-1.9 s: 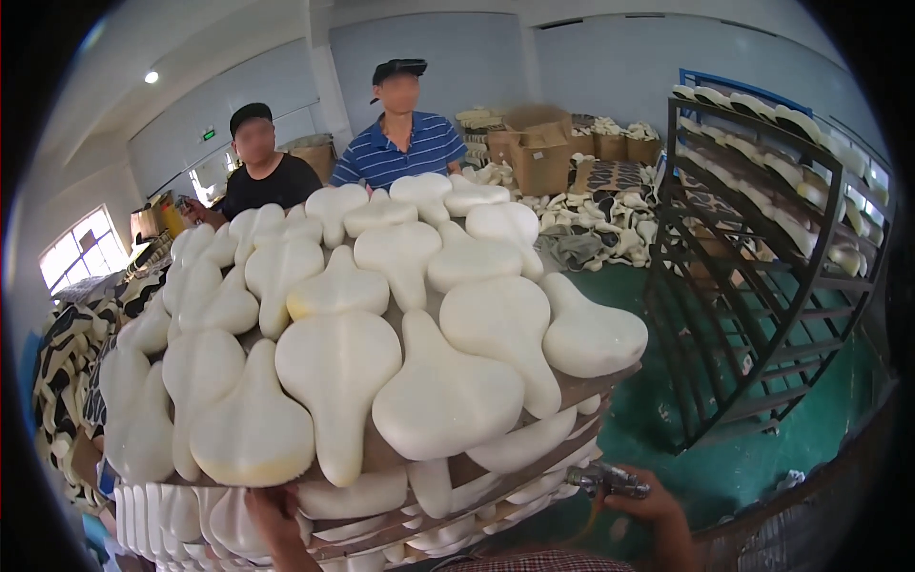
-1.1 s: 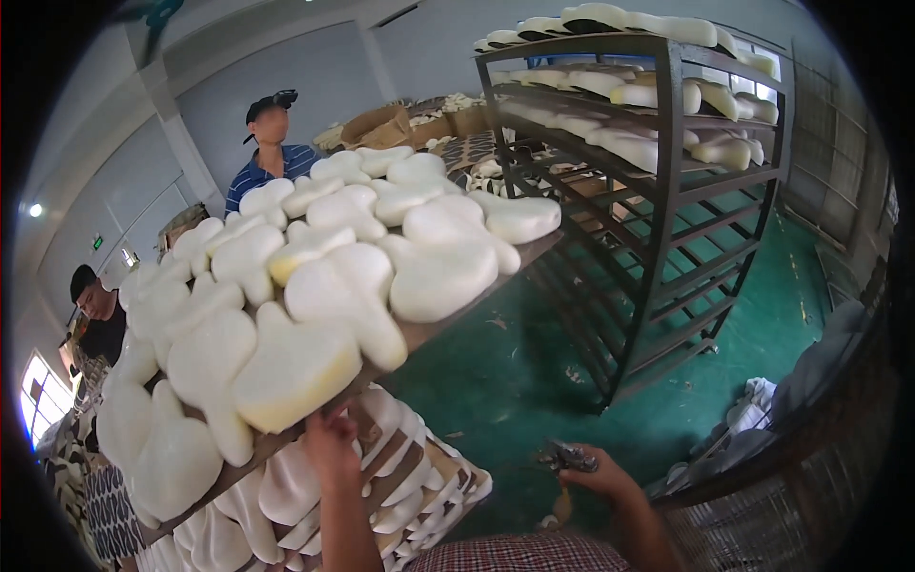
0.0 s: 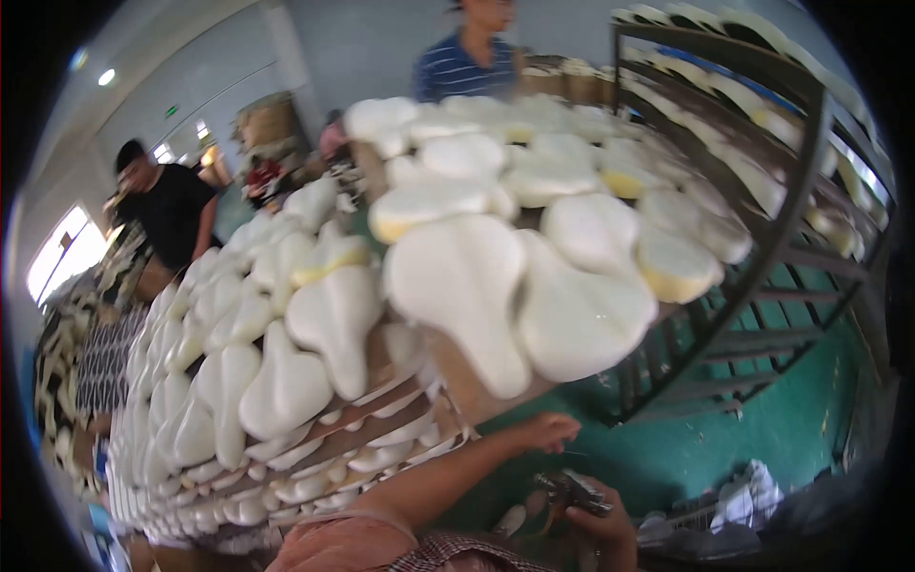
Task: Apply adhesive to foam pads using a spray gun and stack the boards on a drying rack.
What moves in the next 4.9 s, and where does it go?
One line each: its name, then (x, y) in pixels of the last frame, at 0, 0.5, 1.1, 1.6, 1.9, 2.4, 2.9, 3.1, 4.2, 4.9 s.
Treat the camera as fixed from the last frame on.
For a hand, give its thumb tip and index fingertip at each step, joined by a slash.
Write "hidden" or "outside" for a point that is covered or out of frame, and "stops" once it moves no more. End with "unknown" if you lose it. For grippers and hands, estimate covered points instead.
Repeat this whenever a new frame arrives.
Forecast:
metal spray gun: (576, 492) (127, 408) (55, 410) (90, 475) (78, 478) hidden (78, 493) (81, 484) hidden (90, 508)
yellow and orange hoses: hidden outside (171, 562) (134, 546) (138, 570) hidden outside outside hidden outside
left hand: (577, 426)/(579, 429) (243, 571)/outside outside (161, 550)/(158, 555) (166, 566)/(165, 566) outside outside outside outside outside
right hand: (568, 513)/(566, 483) (147, 441)/(143, 426) (58, 422)/(63, 414) (89, 489)/(92, 462) (86, 500)/(84, 474) unknown

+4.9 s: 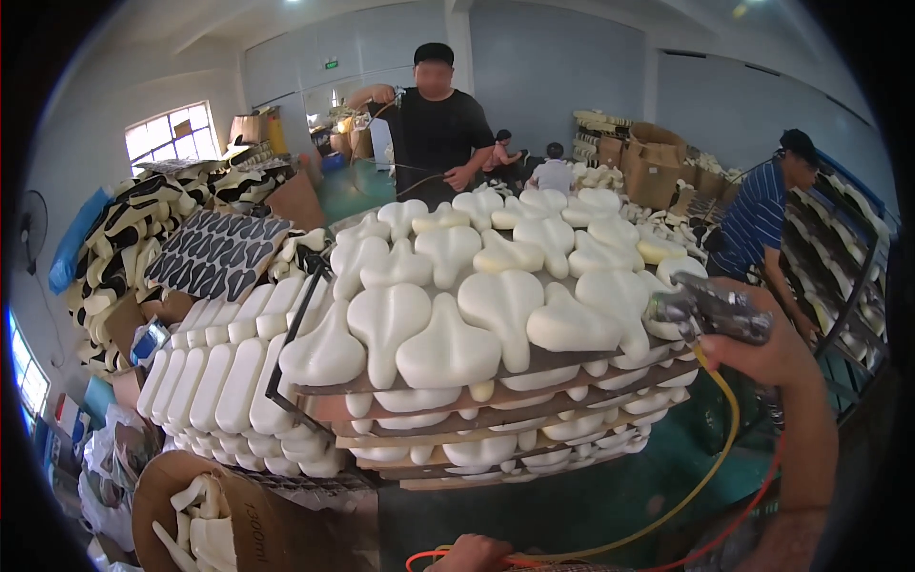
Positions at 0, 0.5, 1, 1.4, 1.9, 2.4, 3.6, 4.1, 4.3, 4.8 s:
metal spray gun: (709, 312) (715, 328) (759, 322) (782, 340) (780, 302) (788, 321) (825, 295) (830, 312) (831, 311) (830, 289)
yellow and orange hoses: (615, 552) (665, 525) (691, 546) (677, 557) (691, 448) (726, 494) (774, 504) (785, 478) (779, 476) (782, 465)
left hand: (510, 566)/(503, 557) (540, 562)/(532, 555) outside (547, 559)/(542, 553) (550, 365)/(529, 338) (612, 473)/(606, 467) (665, 506)/(665, 496) (683, 501)/(685, 490) (683, 503)/(686, 492) (682, 496)/(687, 484)
right hand: (709, 353)/(693, 306) (720, 354)/(700, 309) (758, 347)/(746, 311) (778, 368)/(771, 332) (781, 321)/(773, 323) (796, 344)/(783, 303) (827, 324)/(825, 303) (831, 332)/(828, 307) (832, 326)/(832, 305) (829, 307)/(829, 298)

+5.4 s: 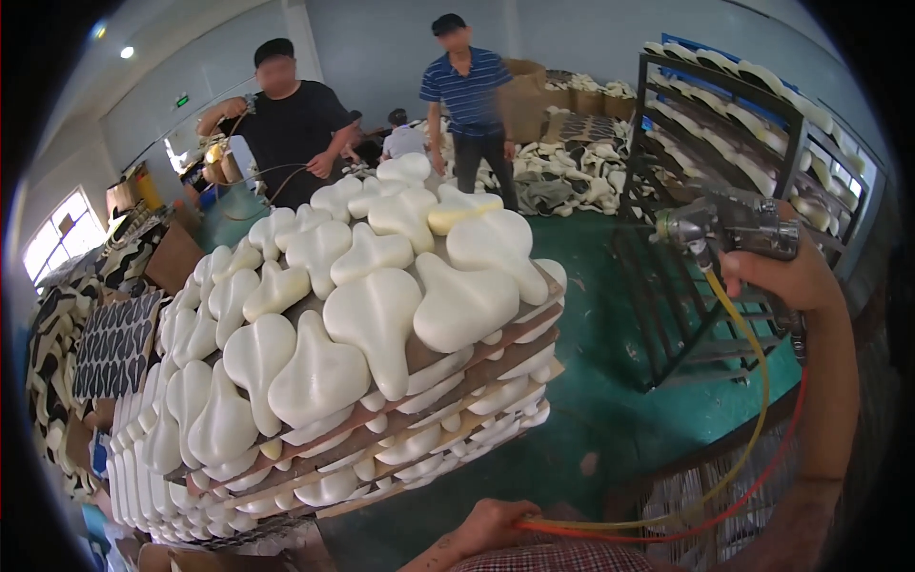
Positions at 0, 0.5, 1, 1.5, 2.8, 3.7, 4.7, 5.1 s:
metal spray gun: (726, 229) (681, 173) (614, 134) (514, 128) (401, 130) (382, 143) (581, 416) (600, 407)
yellow and orange hoses: (665, 529) (672, 474) (639, 439) (574, 415) (517, 413) (504, 423) (450, 496) (515, 444)
left hand: (530, 527)/(537, 511) (533, 512)/(540, 497) (522, 499)/(528, 481) (488, 484)/(492, 470) (463, 486)/(470, 471) (447, 490)/(450, 479) (382, 466)/(380, 461) (274, 446)/(286, 452)
right hand: (731, 274)/(725, 226) (681, 204)/(679, 176) (611, 164)/(611, 145) (518, 151)/(521, 139) (406, 159)/(414, 145) (386, 177)/(393, 164) (592, 426)/(573, 420) (602, 420)/(586, 409)

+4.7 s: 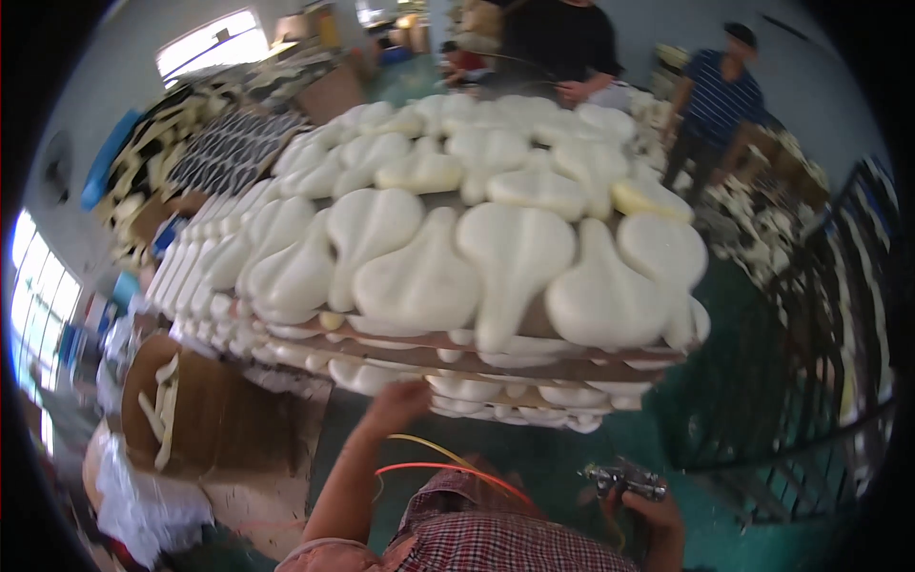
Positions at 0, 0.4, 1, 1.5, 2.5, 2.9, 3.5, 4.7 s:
metal spray gun: (625, 480) (645, 484) (608, 420) (615, 411) (601, 401) (655, 442) (693, 506) (793, 456)
yellow and orange hoses: (465, 469) (555, 463) (547, 443) (543, 432) (582, 441) (631, 480) (665, 497) (689, 498)
board of foam saddle pads: (443, 193) (466, 209) (476, 199) (463, 188) (523, 188) (657, 189) (766, 264) (789, 301)
left hand: (424, 398)/(425, 389) (333, 317)/(342, 329) (314, 316)/(329, 311) (310, 306)/(326, 303) (367, 281)/(384, 283) (517, 264)/(527, 267) (716, 355)/(719, 353) (646, 501)/(644, 520)
right hand: (626, 499)/(616, 478) (637, 498)/(633, 475) (599, 436)/(598, 413) (604, 429)/(606, 406) (599, 420)/(598, 400) (648, 455)/(644, 438) (689, 512)/(693, 498) (785, 476)/(781, 450)

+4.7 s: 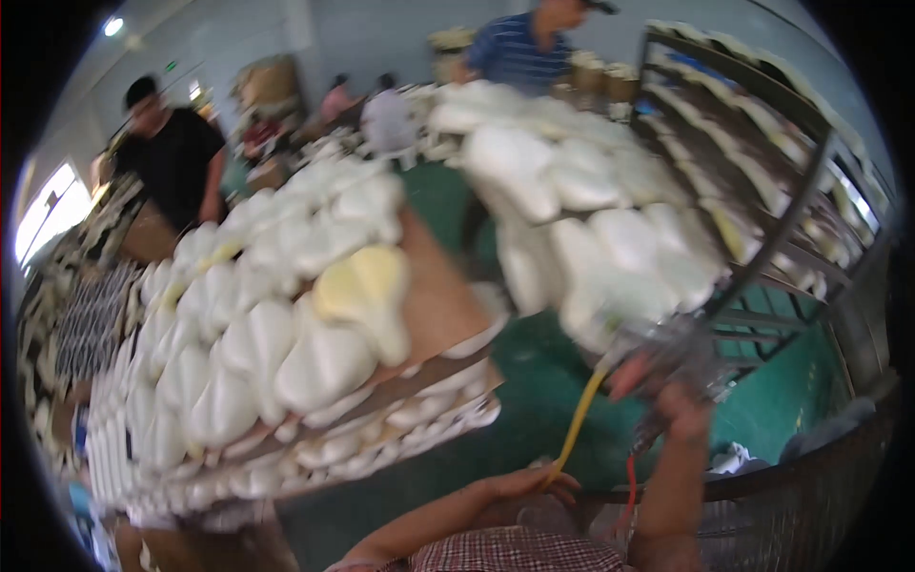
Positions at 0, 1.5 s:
metal spray gun: (661, 357) (642, 382)
left hand: (554, 466)/(572, 481) (555, 394)/(554, 391)
right hand: (663, 386)/(640, 359) (634, 393)/(633, 382)

